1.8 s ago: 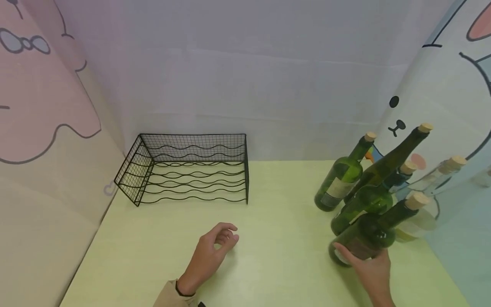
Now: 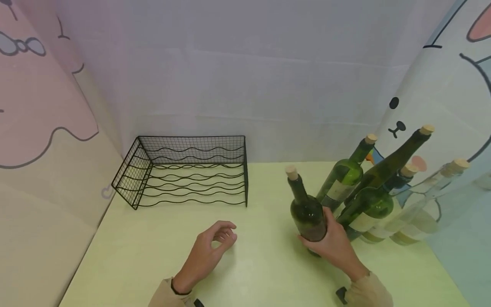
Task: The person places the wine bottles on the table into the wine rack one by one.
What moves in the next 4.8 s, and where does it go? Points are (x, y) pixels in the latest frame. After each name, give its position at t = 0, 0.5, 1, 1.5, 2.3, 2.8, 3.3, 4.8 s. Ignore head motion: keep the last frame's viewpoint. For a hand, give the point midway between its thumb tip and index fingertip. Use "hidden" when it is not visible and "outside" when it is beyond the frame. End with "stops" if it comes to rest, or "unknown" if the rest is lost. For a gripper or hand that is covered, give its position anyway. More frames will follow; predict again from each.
dark green wine bottle with brown label: (307, 213) (291, 213) (278, 222) (273, 231) (268, 240) (266, 241) (267, 241) (263, 238)
left hand: (235, 231) (241, 238) (256, 252) (252, 236) (243, 245) (245, 247) (245, 256) (238, 260)
right hand: (305, 222) (296, 224) (293, 228) (290, 231) (285, 236) (284, 236) (283, 236) (283, 229)

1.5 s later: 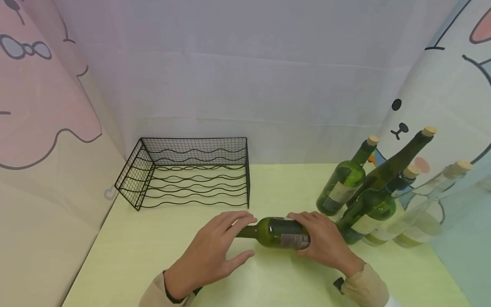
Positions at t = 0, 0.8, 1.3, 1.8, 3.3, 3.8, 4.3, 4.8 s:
dark green wine bottle with brown label: (275, 233) (269, 242) (268, 242) (268, 242) (264, 240) (256, 229) (244, 217) (235, 208)
left hand: (253, 237) (245, 247) (246, 249) (247, 257) (239, 261) (232, 257) (220, 253) (214, 246)
right hand: (292, 233) (286, 237) (285, 237) (285, 237) (285, 230) (295, 209) (304, 195) (289, 188)

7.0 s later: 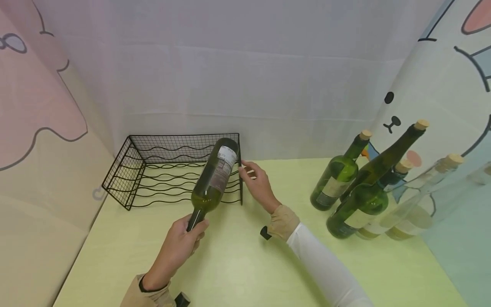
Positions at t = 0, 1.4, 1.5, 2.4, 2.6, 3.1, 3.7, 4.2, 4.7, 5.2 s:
dark green wine bottle with brown label: (210, 185) (222, 174) (224, 172) (226, 167) stops
left hand: (204, 227) (229, 209) (231, 207) (234, 197) (232, 196) (235, 198) (234, 199) (231, 197) stops

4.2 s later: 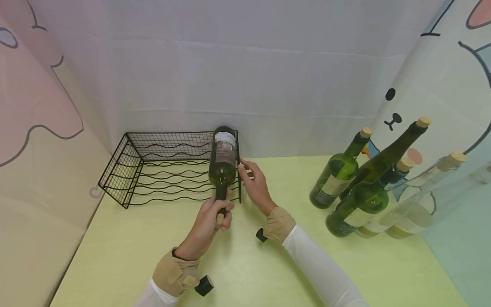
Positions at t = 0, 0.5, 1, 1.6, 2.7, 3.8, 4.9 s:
green wine bottle with white and blue label: (366, 200) (366, 200) (366, 200) (366, 200) (366, 200) (366, 200) (348, 201)
left hand: (229, 196) (230, 196) (229, 195) (232, 194) (180, 194) (257, 227) (278, 243)

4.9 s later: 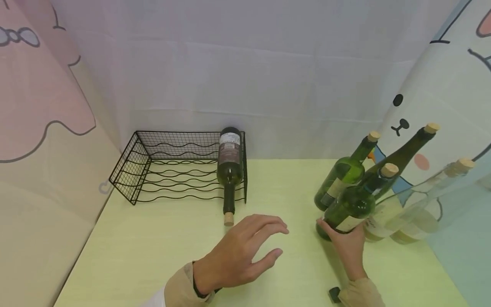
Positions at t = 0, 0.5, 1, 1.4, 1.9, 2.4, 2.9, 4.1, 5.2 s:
green wine bottle with white and blue label: (354, 205) (344, 203) (325, 201) (312, 198) (299, 202) (292, 208) (287, 210) (284, 209) (276, 202)
left hand: (283, 242) (286, 244) (286, 242) (284, 238) (281, 229) (273, 209) (264, 204) (248, 209) (240, 204)
right hand: (334, 212) (322, 214) (312, 218) (307, 217) (307, 216) (312, 215) (314, 210) (315, 209) (317, 201)

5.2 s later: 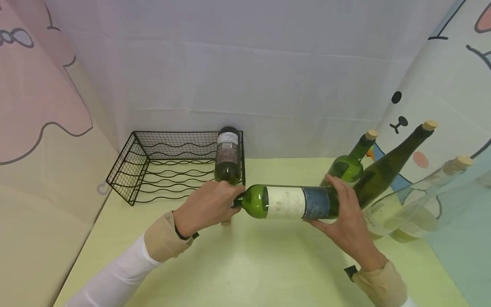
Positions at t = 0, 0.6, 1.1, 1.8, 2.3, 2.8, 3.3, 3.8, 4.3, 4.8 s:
green wine bottle with white and blue label: (274, 202) (257, 187) (226, 169) (189, 156) (180, 159) (178, 168) (177, 180) (180, 184) (182, 187) (187, 185)
left hand: (238, 204) (221, 194) (193, 185) (165, 181) (158, 186) (164, 198) (166, 219) (172, 223) (176, 227) (182, 229)
right hand: (316, 200) (304, 199) (282, 183) (250, 163) (245, 167) stops

